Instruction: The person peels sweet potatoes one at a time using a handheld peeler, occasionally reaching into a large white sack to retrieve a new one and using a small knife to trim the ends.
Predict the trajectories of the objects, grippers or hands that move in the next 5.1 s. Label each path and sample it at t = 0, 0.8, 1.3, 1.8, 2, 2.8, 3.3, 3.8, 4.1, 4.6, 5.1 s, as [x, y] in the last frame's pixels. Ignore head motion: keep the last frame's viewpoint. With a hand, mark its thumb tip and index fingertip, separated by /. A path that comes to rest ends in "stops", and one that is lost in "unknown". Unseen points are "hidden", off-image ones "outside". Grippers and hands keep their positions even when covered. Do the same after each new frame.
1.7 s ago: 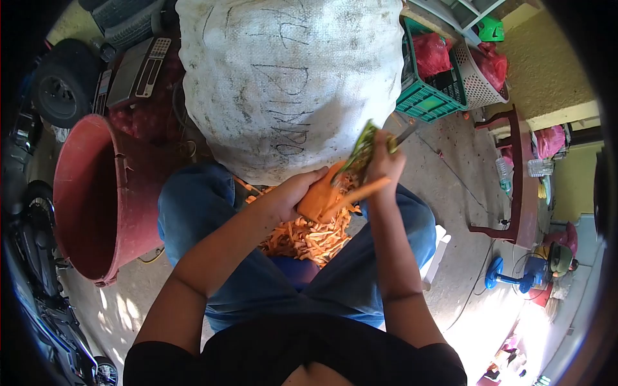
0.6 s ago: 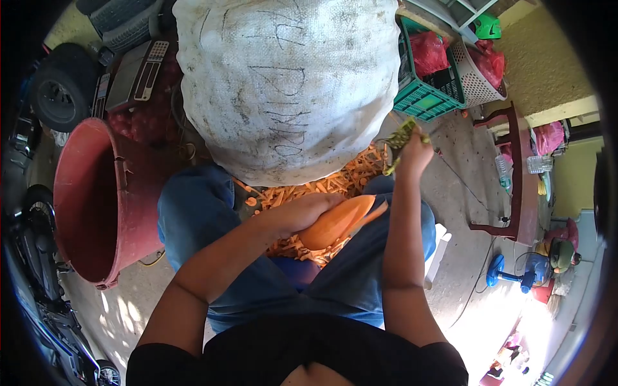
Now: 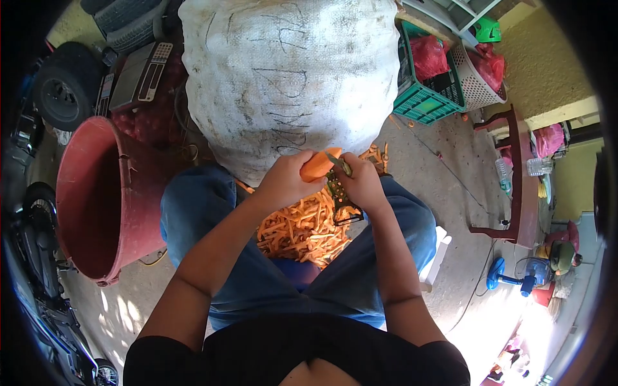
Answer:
thick orange carrot: [319, 165] [323, 163] [314, 160] [317, 164] [317, 174] [281, 171] hidden hidden hidden hidden hidden
green grater-peeler: [342, 199] [335, 194] [336, 201] [335, 202] [336, 209] [326, 214] [329, 221] [329, 221] [332, 215] [334, 202] [337, 203]
small green-handled knife: [340, 164] [354, 143] [332, 165] [332, 169] [333, 171] [313, 190] [307, 197] [308, 198] [309, 192] [319, 178] [320, 176]
left hand: [325, 181]/[319, 164] [319, 182]/[318, 151] [316, 181]/[320, 154] [312, 181]/[316, 156] [311, 193]/[314, 170] [290, 196]/[287, 165] [116, 208]/[116, 208] [121, 68]/[121, 65] outside outside outside
right hand: [337, 170]/[343, 165] [332, 157]/[327, 152] [336, 174]/[342, 163] [336, 174]/[342, 168] [332, 179]/[336, 167] [321, 191]/[321, 190] [319, 202]/[322, 196] [328, 202]/[324, 199] [328, 196]/[326, 192] [330, 182]/[327, 180] [331, 184]/[331, 179]

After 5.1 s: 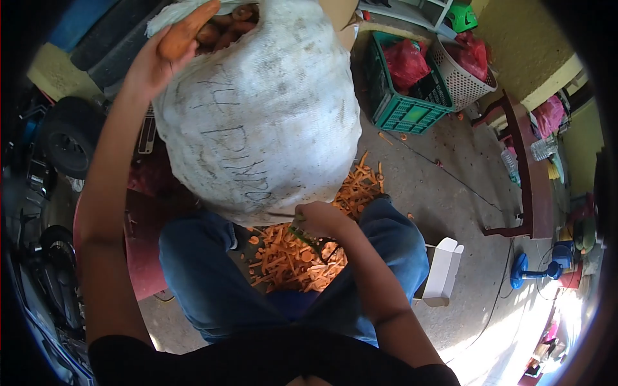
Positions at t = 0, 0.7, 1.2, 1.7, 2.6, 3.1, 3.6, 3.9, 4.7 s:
slender tapered orange carrot: [187, 30] [288, 220] [293, 229] [289, 230] [289, 225] [291, 228] [300, 245] [286, 230] [285, 235]
green grater-peeler: [309, 238] [310, 201] [303, 197] [287, 212] [328, 188] [339, 183] [353, 175] [289, 210] [280, 216]
small green-handled knife: [289, 215] [345, 173] [330, 183] [315, 184] [361, 171] [372, 168] [387, 161] [325, 183] [305, 195]
left hand: [173, 30]/[189, 28] [283, 202]/[300, 208] [287, 207]/[304, 217] [284, 207]/[299, 214] [284, 207]/[300, 219] [286, 210]/[303, 219] [291, 221]/[306, 233] [280, 205]/[296, 209] [281, 209]/[295, 214]
right hand: [299, 222]/[302, 216] [324, 176]/[318, 182] [318, 170]/[319, 175] [303, 181]/[303, 183] [343, 163]/[336, 168] [355, 159]/[345, 168] [364, 155]/[357, 160] [304, 179]/[303, 183] [294, 185]/[294, 188]

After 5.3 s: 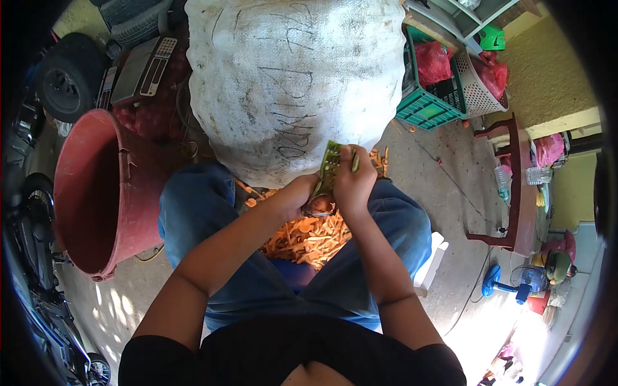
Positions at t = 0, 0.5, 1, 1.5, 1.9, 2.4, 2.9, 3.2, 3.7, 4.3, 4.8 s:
slender tapered orange carrot: [322, 200] [320, 200] [321, 193] [334, 202] [327, 195] [324, 200] [330, 197] [321, 195] [335, 205] [326, 199] [320, 200]
green grater-peeler: [327, 175] [328, 176] [345, 167] [388, 151] [338, 170] [333, 176] [382, 153] [332, 173] [396, 148] [344, 160] [331, 174]
small green-handled knife: [355, 160] [366, 158] [388, 154] [422, 144] [368, 157] [369, 158] [421, 147] [377, 155] [428, 148] [378, 146] [371, 155]
left hand: [324, 170]/[336, 184] [322, 168]/[337, 181] [324, 172]/[339, 181] [336, 184]/[346, 199] [323, 170]/[338, 180] [324, 168]/[342, 180] [330, 177]/[347, 192] [320, 167]/[339, 173] [334, 185]/[347, 197] [326, 172]/[341, 182] [321, 172]/[338, 182]
right hand: [349, 147]/[349, 149] [356, 147]/[352, 151] [368, 145]/[363, 149] [408, 133]/[399, 138] [364, 142]/[362, 145] [358, 147]/[353, 153] [406, 135]/[393, 141] [359, 145]/[353, 149] [419, 136]/[406, 138] [369, 137]/[366, 141] [355, 146]/[349, 151]

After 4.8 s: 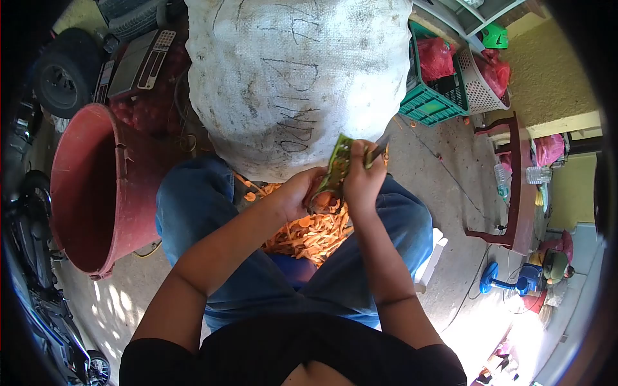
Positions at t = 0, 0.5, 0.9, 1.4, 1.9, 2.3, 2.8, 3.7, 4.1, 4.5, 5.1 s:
slender tapered orange carrot: [323, 196] [332, 193] [338, 214] [327, 201] [326, 200] [330, 199] [332, 199] [319, 163] [339, 201] [324, 171] [310, 155]
green grater-peeler: [335, 170] [385, 153] [389, 144] [349, 161] [334, 173] [371, 153] [358, 154] [352, 187] [348, 193] [333, 205] [331, 199]
small green-handled knife: [377, 151] [429, 147] [422, 141] [389, 144] [368, 155] [413, 141] [399, 134] [357, 156] [345, 162] [342, 147] [329, 164]
left hand: [324, 167]/[341, 178] [333, 174]/[343, 195] [341, 187]/[350, 199] [334, 181]/[346, 191] [326, 167]/[341, 176] [332, 176]/[345, 185] [328, 170]/[343, 176] [322, 177]/[314, 166] [341, 203]/[339, 192] [334, 183]/[335, 161] [310, 171]/[306, 152]
right hand: [360, 142]/[354, 146] [407, 135]/[396, 138] [409, 129]/[401, 136] [377, 137]/[374, 143] [357, 144]/[353, 149] [395, 131]/[385, 138] [384, 130]/[378, 137] [355, 158]/[358, 157] [338, 165]/[344, 165] [322, 165]/[315, 160] [327, 168]/[332, 166]

